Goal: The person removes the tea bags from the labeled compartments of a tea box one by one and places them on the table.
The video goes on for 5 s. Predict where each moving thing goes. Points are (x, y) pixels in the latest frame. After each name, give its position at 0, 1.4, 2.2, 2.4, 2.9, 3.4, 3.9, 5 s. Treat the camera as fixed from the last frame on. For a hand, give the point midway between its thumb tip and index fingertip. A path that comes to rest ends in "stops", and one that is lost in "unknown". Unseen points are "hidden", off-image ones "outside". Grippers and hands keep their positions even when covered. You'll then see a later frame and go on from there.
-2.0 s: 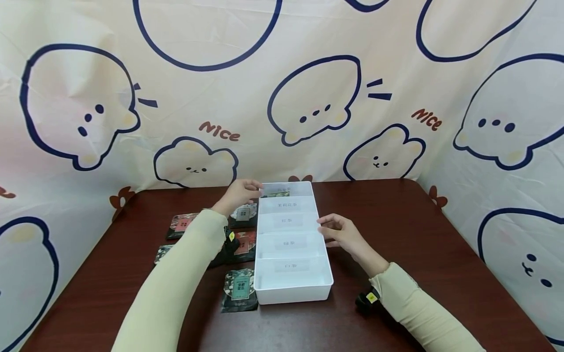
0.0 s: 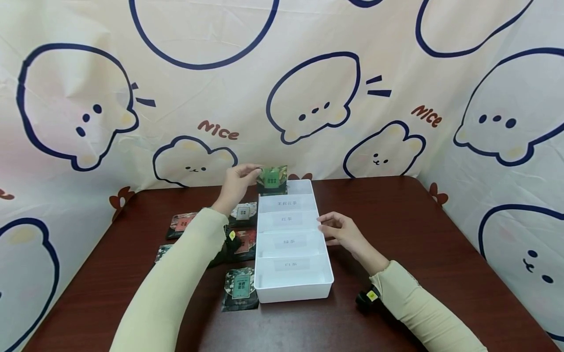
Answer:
green and black tea bag: (272, 180) (221, 210) (202, 261) (200, 273) (200, 287) (202, 289) stops
left hand: (256, 169) (202, 193) (188, 240) (186, 249) (188, 265) (189, 272) (190, 277) (191, 278)

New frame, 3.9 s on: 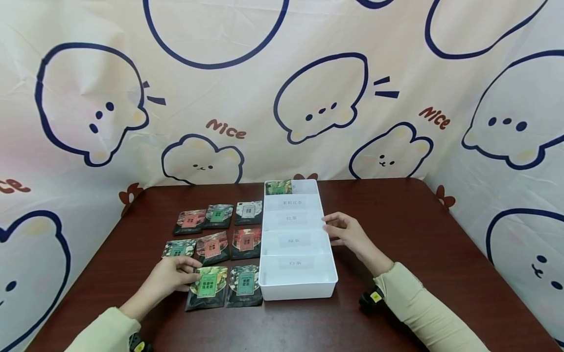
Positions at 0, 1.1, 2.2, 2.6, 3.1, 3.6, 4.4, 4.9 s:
left hand: (196, 272) (197, 274) (202, 208) (238, 170) (256, 173) (260, 182) stops

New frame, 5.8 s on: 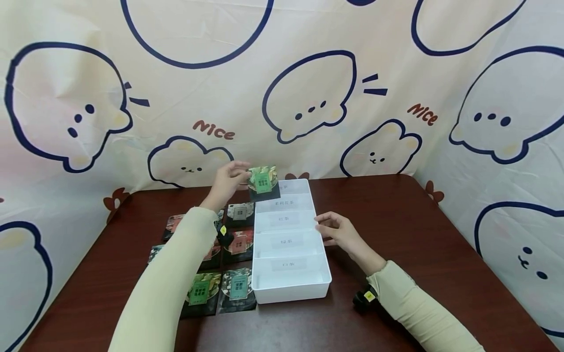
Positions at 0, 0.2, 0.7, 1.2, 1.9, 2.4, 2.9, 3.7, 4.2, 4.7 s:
green and black tea bag: (264, 184) (260, 187) (244, 196) (206, 225) (162, 271) (152, 294) (152, 302) stops
left hand: (244, 169) (241, 172) (225, 182) (185, 210) (144, 253) (140, 275) (140, 283) (143, 284) stops

